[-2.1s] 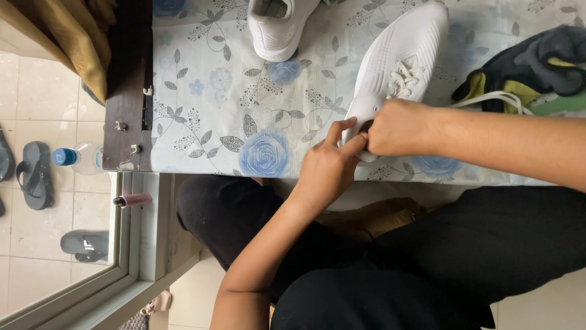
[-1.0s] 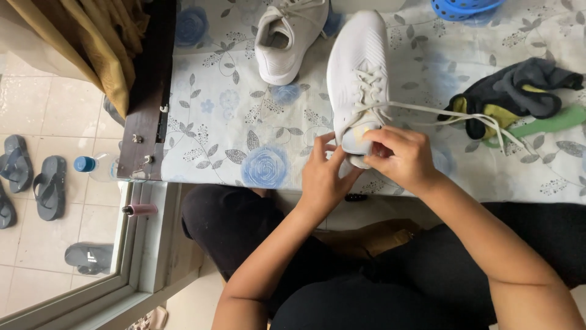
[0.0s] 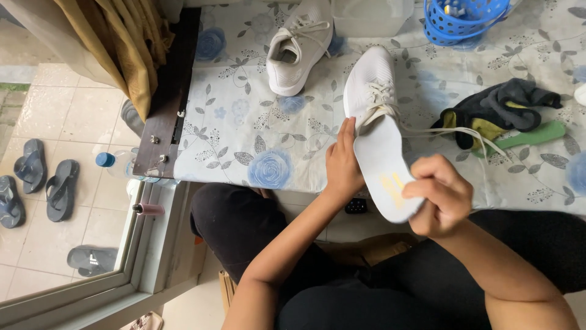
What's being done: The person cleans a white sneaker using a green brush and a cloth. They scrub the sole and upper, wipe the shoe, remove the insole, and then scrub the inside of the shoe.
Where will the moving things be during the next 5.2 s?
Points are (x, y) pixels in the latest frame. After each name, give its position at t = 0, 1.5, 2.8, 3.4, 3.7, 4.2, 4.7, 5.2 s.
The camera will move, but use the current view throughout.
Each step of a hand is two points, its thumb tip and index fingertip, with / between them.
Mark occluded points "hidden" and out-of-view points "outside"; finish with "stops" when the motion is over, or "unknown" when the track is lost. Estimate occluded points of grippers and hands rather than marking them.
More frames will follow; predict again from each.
white sneaker: (372, 108) (402, 96) (403, 100) (374, 110) (373, 109) (369, 113) (372, 116) (373, 105)
white sneaker: (299, 46) (299, 46) (282, 43) stops
white insole: (385, 165) (325, 114) stops
left hand: (380, 162)/(350, 119) (292, 112)/(265, 85) (284, 85)/(283, 44) (366, 133)/(377, 102) (353, 124)/(359, 92) (339, 128)/(341, 101) (369, 131)/(372, 122) (343, 100)/(343, 97)
right hand: (423, 186)/(402, 199) (382, 150)/(395, 124) (387, 159)/(392, 125) (390, 135)/(405, 119) (398, 124)/(410, 98) (401, 134)/(409, 116) (388, 137)/(405, 124) (396, 138)/(414, 129)

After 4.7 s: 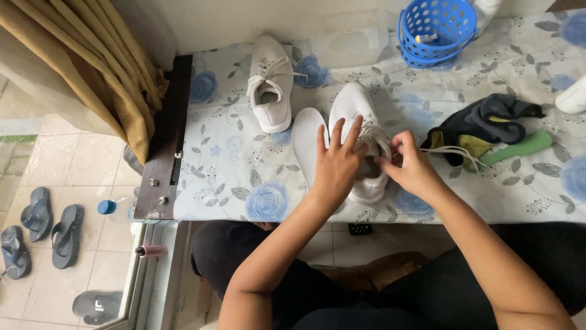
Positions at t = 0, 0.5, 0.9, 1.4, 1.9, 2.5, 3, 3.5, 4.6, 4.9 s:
white sneaker: (361, 142) (361, 131) (366, 134) (367, 135) (357, 145) (353, 145) (353, 140) (352, 140) (350, 140) (347, 141)
green brush: (511, 151) (511, 151) (511, 151) (511, 151) (511, 151) (499, 157) (411, 137) (419, 143) (355, 34) (353, 39)
left hand: (360, 157)/(361, 148) (331, 130)/(331, 127) (357, 141)/(350, 137) (355, 156)/(363, 151) (357, 164)/(355, 155) (353, 152)/(350, 139) (323, 127)/(324, 114) (242, 114)/(243, 107) (346, 159)/(338, 154) (345, 156)/(335, 156)
right hand: (379, 160)/(394, 146) (387, 161)/(403, 151) (387, 154)/(403, 140) (402, 146)/(409, 136) (383, 154)/(390, 143) (490, 156)/(529, 148) (405, 148)/(400, 134) (422, 151)/(426, 142) (362, 46)/(357, 26) (365, 44)/(356, 39)

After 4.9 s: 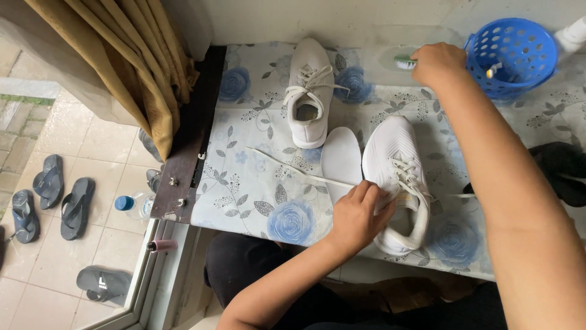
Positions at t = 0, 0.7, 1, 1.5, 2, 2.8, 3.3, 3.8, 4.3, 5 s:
green brush: (414, 61) (435, 69) (441, 66) (434, 214) (422, 217) (426, 237) (423, 226) (419, 208) (422, 223) (419, 215)
left hand: (391, 199)/(380, 198) (386, 198)/(385, 188) (388, 197)/(392, 188) (391, 189)/(386, 191) (393, 192)/(389, 192) (392, 195)/(391, 190) (397, 197)/(393, 191) (403, 198)/(400, 194) (401, 197)/(398, 193) (399, 195)/(399, 193)
right hand: (424, 66)/(412, 58) (438, 69)/(440, 62) (443, 74)/(442, 64) (445, 232)/(437, 222) (424, 225)/(423, 223) (434, 236)/(433, 235) (449, 251)/(426, 224) (428, 218)/(411, 210) (425, 219)/(414, 207) (421, 206)/(411, 196)

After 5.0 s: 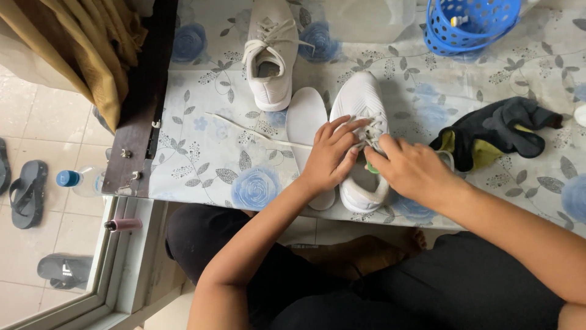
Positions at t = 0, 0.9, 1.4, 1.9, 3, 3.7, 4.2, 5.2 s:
green brush: (372, 165) (380, 175) (379, 176) (379, 175) (378, 177) (373, 177) (375, 173) (370, 160)
left hand: (355, 149)/(357, 149) (355, 147)/(367, 141) (353, 146)/(363, 142) (354, 146)/(356, 148) stops
right hand: (379, 161)/(370, 151) (390, 180)/(390, 175) (392, 189)/(386, 183) (399, 192)/(383, 177) (407, 198)/(387, 182) (396, 191)/(375, 176) (405, 195)/(386, 182) (386, 165)/(373, 155)

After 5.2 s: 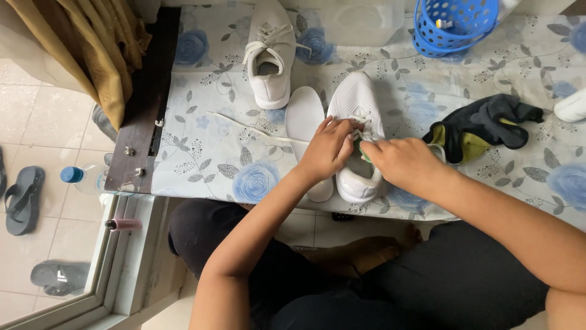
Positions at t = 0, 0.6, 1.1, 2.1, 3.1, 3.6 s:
green brush: (366, 152) (365, 164) (366, 160) (369, 156) (368, 163) (367, 157)
right hand: (381, 157)/(369, 148) (388, 180)/(373, 169) (390, 171)/(373, 161) (378, 160)/(366, 149) (367, 177)/(364, 160) (369, 155)/(367, 145)

